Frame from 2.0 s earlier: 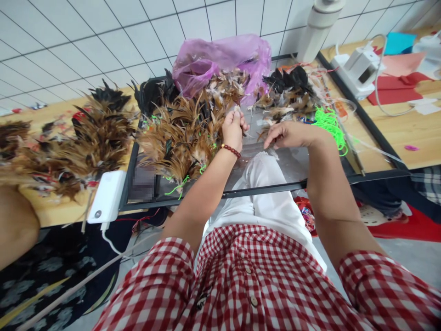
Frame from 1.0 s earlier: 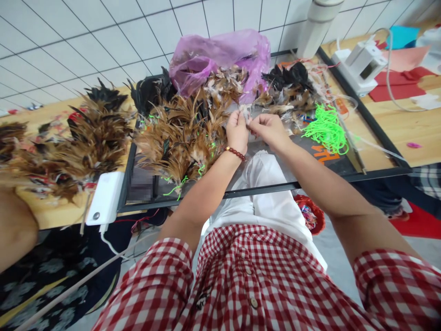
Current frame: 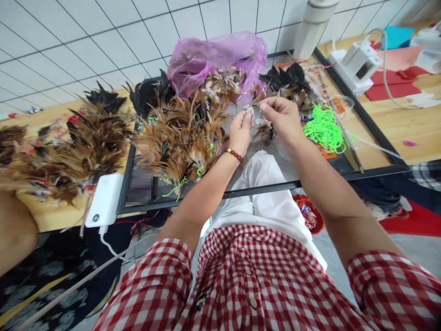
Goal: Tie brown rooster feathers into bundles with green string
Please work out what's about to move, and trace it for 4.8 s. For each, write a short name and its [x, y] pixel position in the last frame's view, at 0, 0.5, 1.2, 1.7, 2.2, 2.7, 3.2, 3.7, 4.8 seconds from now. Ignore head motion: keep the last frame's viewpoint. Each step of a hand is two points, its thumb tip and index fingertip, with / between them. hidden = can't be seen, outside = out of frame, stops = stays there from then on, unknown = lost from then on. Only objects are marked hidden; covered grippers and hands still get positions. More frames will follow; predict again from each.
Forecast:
left hand: [250, 105]/[251, 112] [257, 112]/[256, 121] [243, 102]/[246, 111] [245, 112]/[248, 115] [248, 103]/[252, 113] [245, 102]/[248, 113] [256, 109]/[256, 118] unknown
right hand: [254, 101]/[258, 108] [249, 108]/[255, 110] [250, 123]/[252, 121] [254, 114]/[251, 117] [256, 113]/[249, 101] [266, 97]/[262, 99] [257, 107]/[261, 110] [262, 99]/[266, 106] [282, 83]/[278, 99]

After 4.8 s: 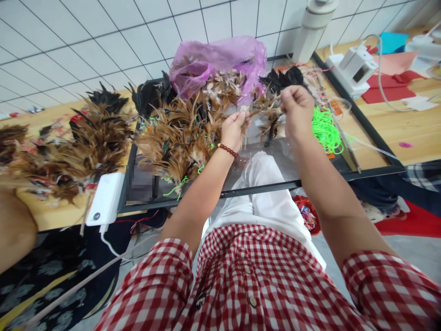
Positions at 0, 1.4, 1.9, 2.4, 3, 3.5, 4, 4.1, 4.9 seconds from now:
small bunch of brown feathers: [245, 119] [254, 124] [246, 121] [247, 124] [252, 126] [243, 123] [250, 122] [248, 124] [246, 121]
left hand: [247, 105]/[248, 115] [261, 112]/[256, 123] [246, 106]/[247, 114] [250, 111]/[249, 119] [262, 116]/[255, 126] [246, 107]/[246, 117] [255, 113]/[252, 122] [254, 112]/[252, 121] [247, 105]/[247, 115]
right hand: [282, 86]/[278, 100] [255, 111]/[260, 113] [258, 111]/[265, 118] [255, 127]/[255, 130] [256, 113]/[256, 116] [259, 142]/[258, 142] [258, 120]/[259, 121] [258, 116]/[261, 118] [253, 119]/[260, 122]

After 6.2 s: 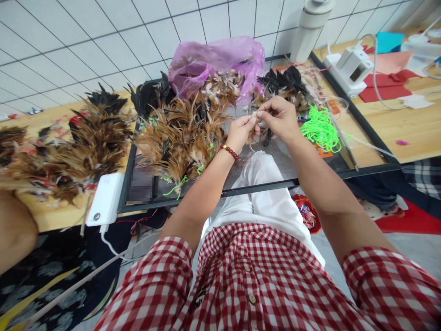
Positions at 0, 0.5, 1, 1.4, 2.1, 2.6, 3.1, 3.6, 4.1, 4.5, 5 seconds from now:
small bunch of brown feathers: [253, 125] [249, 125] [248, 123] [248, 119] [255, 126] [249, 125] [248, 124] [253, 121] [241, 119] [240, 123] [243, 123]
left hand: [262, 113]/[257, 125] [254, 106]/[252, 121] [253, 102]/[254, 119] [252, 105]/[250, 120] [265, 116]/[259, 126] [257, 108]/[253, 124] [254, 108]/[251, 122] [254, 106]/[257, 110] [242, 103]/[245, 111] [236, 104]/[239, 112] [241, 105]/[248, 112]
right hand: [253, 113]/[258, 116] [254, 118]/[242, 109] [256, 117]/[246, 109] [251, 123]/[247, 108] [254, 117]/[260, 117] [254, 114]/[251, 112] [255, 116]/[247, 111] [262, 103]/[265, 111] [254, 120]/[259, 119] [273, 92]/[270, 99] [245, 124]/[255, 124]

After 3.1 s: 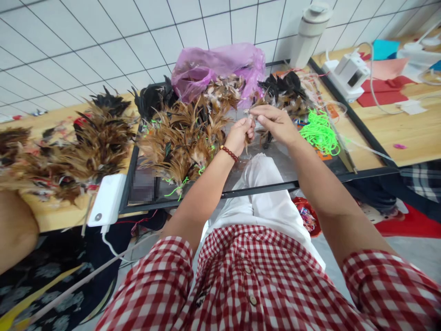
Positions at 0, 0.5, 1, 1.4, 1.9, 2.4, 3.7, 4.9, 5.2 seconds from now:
small bunch of brown feathers: [249, 127] [254, 124] [242, 122] [240, 126] [244, 126] [261, 121] [252, 128] [257, 132] [251, 127]
left hand: [255, 112]/[252, 126] [254, 110]/[258, 114] [243, 107]/[245, 115] [237, 108]/[240, 116] [242, 108]/[248, 115] [265, 125]/[262, 134] [252, 112]/[254, 120] [260, 112]/[261, 121] [258, 116]/[255, 126]
right hand: [256, 120]/[247, 115] [262, 107]/[265, 114] [254, 123]/[259, 123] [272, 96]/[270, 103] [246, 127]/[255, 127] [259, 107]/[260, 116] [244, 124]/[257, 117] [257, 114]/[256, 118] [257, 111]/[257, 115]

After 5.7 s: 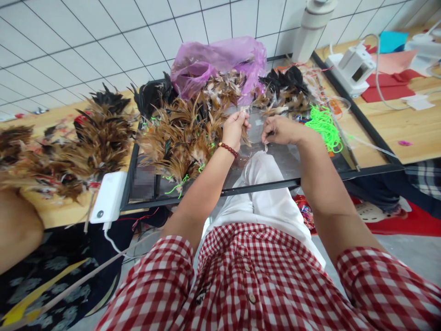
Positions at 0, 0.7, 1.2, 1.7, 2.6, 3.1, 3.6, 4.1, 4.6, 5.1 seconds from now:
small bunch of brown feathers: [245, 123] [248, 124] [251, 123] [242, 124] [236, 121] [244, 124] [260, 124] [249, 122] [253, 122] [255, 124]
left hand: [247, 106]/[248, 116] [249, 107]/[251, 114] [259, 109]/[257, 120] [244, 105]/[246, 115] [236, 110]/[239, 116] [242, 105]/[245, 113] [263, 118]/[260, 128] [251, 106]/[252, 115] [259, 109]/[258, 120] [261, 107]/[259, 123]
right hand: [260, 143]/[263, 140] [246, 115]/[252, 117] [252, 113]/[252, 116] [263, 126]/[267, 126] [251, 128]/[252, 129] [250, 112]/[255, 115] [258, 105]/[266, 109] [249, 114]/[257, 118] [256, 102]/[259, 107] [253, 110]/[258, 117]

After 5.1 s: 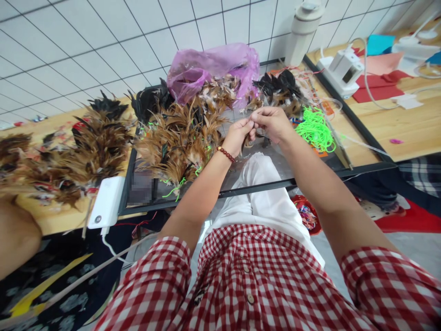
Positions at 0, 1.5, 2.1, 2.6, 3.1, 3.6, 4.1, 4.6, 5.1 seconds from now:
small bunch of brown feathers: [250, 127] [245, 127] [243, 126] [242, 124] [241, 122] [236, 122] [240, 122] [243, 125] [245, 126]
blue thread snips: hidden hidden hidden [300, 98] [310, 67] [255, 117] [258, 116] [256, 118] [255, 120]
left hand: [255, 110]/[254, 125] [250, 108]/[247, 125] [247, 108]/[247, 124] [245, 106]/[244, 125] [241, 105]/[244, 123] [235, 105]/[241, 118] [241, 107]/[244, 121] [245, 109]/[245, 124] [248, 111]/[247, 127]
right hand: [247, 113]/[252, 119] [267, 104]/[267, 108] [299, 121]/[299, 119] [303, 96]/[315, 96] [299, 86]/[292, 76] [255, 103]/[258, 124] [256, 104]/[260, 124] [254, 107]/[259, 127] [256, 110]/[260, 129]

